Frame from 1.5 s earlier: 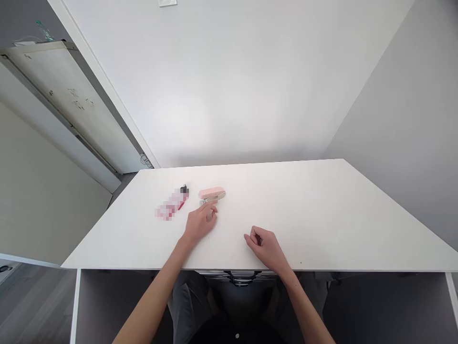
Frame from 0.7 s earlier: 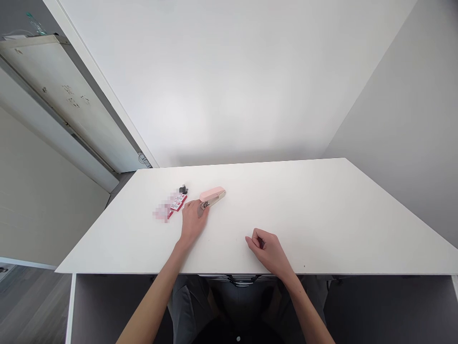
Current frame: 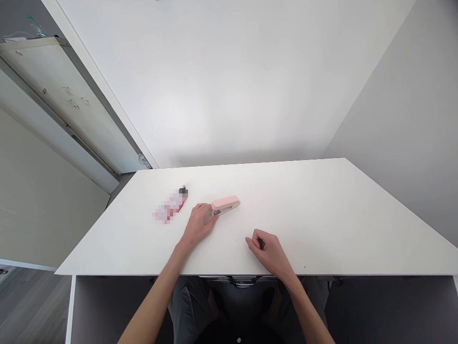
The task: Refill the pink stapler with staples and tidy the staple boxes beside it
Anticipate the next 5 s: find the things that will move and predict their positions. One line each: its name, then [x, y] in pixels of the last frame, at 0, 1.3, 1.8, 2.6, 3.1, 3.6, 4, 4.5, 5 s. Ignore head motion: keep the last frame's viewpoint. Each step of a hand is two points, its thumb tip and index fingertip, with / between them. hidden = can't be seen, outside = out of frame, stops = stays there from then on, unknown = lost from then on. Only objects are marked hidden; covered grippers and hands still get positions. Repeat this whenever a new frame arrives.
pink stapler: [225, 205] [251, 233] [251, 234] [254, 234] [254, 234] [255, 233] [251, 232] [252, 232] [255, 231]
left hand: [216, 215]/[218, 209] [245, 239]/[241, 238] [247, 241]/[244, 236] [248, 244]/[248, 232] [246, 243]/[248, 235] [247, 243]/[249, 232] [246, 240]/[242, 234] [246, 238]/[243, 237] [250, 241]/[247, 238]
right hand: [249, 239]/[263, 248] [247, 237]/[249, 225] [248, 238]/[250, 229] [254, 233]/[254, 225] [252, 234]/[254, 226] [253, 234]/[254, 225] [251, 236]/[249, 227] [253, 236]/[251, 227] [257, 231]/[256, 226]

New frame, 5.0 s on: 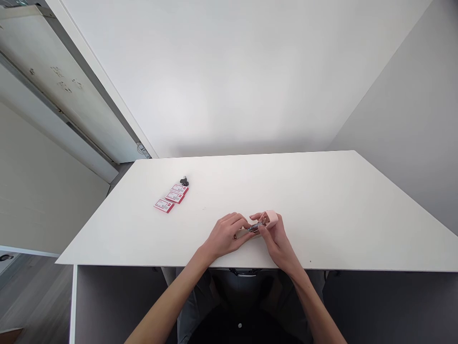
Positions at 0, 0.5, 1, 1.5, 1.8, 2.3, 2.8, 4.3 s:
pink stapler: [258, 225] [261, 225] [256, 213] stops
red and white staple box: [165, 205] [165, 205] [165, 205] [165, 205] [163, 205] [160, 204] [204, 226] [240, 241]
left hand: [254, 234]/[251, 231] [258, 246]/[254, 224] [245, 223]/[243, 213] [241, 217]/[238, 205] [192, 205]/[179, 193] [164, 206]/[148, 203] [207, 235]/[190, 218] [244, 249]/[238, 233]
right hand: [263, 225]/[261, 220] [275, 215]/[268, 210] [281, 214]/[290, 204] [280, 217]/[287, 205] [282, 220]/[290, 207] [281, 222]/[289, 209] [283, 223]/[282, 217] [254, 243]/[246, 241]

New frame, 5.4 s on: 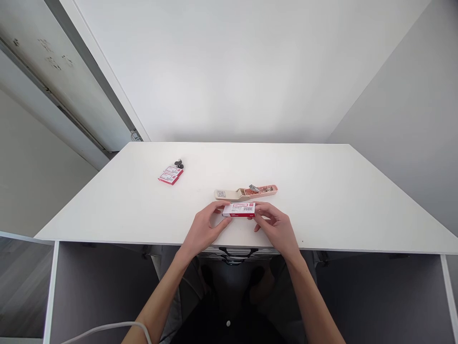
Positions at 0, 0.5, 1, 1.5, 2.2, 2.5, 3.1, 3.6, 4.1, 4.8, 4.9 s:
red and white staple box: [240, 209] [241, 206] [240, 208] [239, 211] [242, 209] [240, 211] [236, 214] [168, 197] [166, 193] [163, 188] [163, 188]
left hand: [231, 218]/[231, 204] [230, 218]/[230, 206] [226, 215]/[231, 205] [224, 216]/[230, 208] [226, 213]/[229, 210] [229, 217]/[229, 211] [226, 216]/[228, 210] [158, 194]/[162, 191] [185, 193]/[186, 186] [217, 198]/[219, 193] [220, 203]/[222, 196]
right hand: [254, 212]/[250, 211] [253, 210]/[252, 209] [253, 211]/[252, 211] [252, 215]/[251, 215] [254, 211]/[253, 213] [252, 214]/[253, 203] [250, 217]/[245, 205] [250, 217]/[245, 210] [246, 218]/[242, 215] [232, 216]/[231, 215] [236, 213]/[235, 211]

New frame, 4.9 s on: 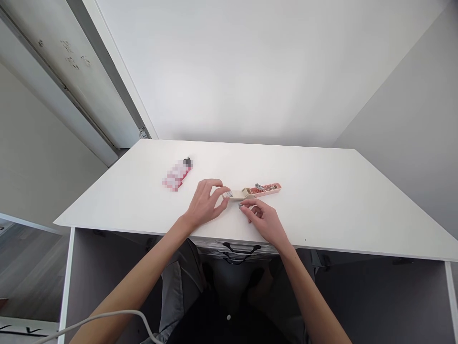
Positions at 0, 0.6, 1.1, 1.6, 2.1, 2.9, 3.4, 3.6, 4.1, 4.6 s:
pink stapler: [250, 192] [253, 193] [252, 192] [255, 194] [254, 190] [259, 190] stops
left hand: [227, 198]/[229, 191] [243, 203]/[241, 200] [245, 205]/[244, 204] [241, 198]/[241, 192] [242, 188]/[246, 183] [254, 185]/[255, 188] [254, 187]/[255, 191] [256, 187]/[257, 190] [257, 185]/[254, 187] [256, 185]/[252, 188]
right hand: [242, 207]/[240, 206] [247, 203]/[243, 202] [259, 195]/[255, 196] [272, 197]/[273, 191] [267, 196]/[270, 192] stops

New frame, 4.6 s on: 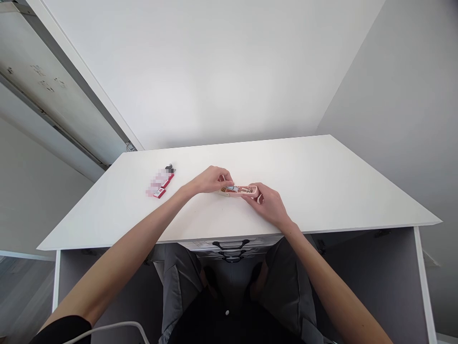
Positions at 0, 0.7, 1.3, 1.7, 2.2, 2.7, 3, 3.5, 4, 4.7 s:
left hand: [233, 184]/[231, 187] [233, 187]/[231, 189] [231, 188]/[233, 190] [233, 184]/[232, 186] [232, 176]/[236, 176] [232, 184]/[232, 186] [233, 184]/[232, 188] [233, 185]/[231, 189] [227, 188]/[227, 181] [214, 206]/[219, 190]
right hand: [244, 196]/[247, 191] [245, 196]/[247, 191] [245, 196]/[247, 190] [245, 196]/[247, 191] [245, 196]/[248, 191] [245, 196]/[248, 191] [245, 196]/[248, 191] [245, 196]/[248, 191] [245, 196]/[248, 191] [233, 184]/[235, 181]

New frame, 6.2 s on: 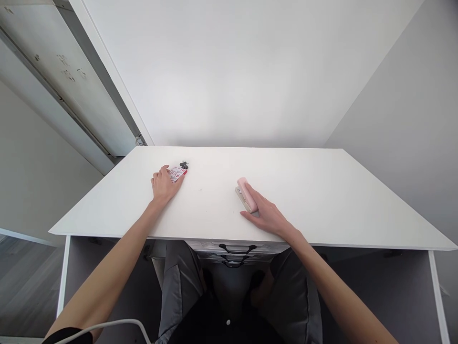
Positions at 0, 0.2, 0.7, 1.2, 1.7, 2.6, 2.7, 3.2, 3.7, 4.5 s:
red and white staple box: hidden hidden [217, 200] [213, 197] [227, 194] [236, 195] stops
red and white staple box: [175, 176] [179, 180] [225, 199] [226, 196] [227, 204] [237, 204] [237, 204] [236, 206] stops
red and white staple box: [179, 171] [185, 175] [237, 199] [241, 202] [241, 202] [241, 202] [241, 202] [238, 208] stops
left hand: [184, 176]/[169, 167] [188, 182]/[176, 172] [232, 210]/[232, 188] [227, 206]/[222, 179] [241, 211]/[235, 173] [237, 210]/[231, 178] [237, 211]/[230, 179] [236, 211]/[231, 181] [237, 215]/[231, 182] [230, 207]/[227, 180]

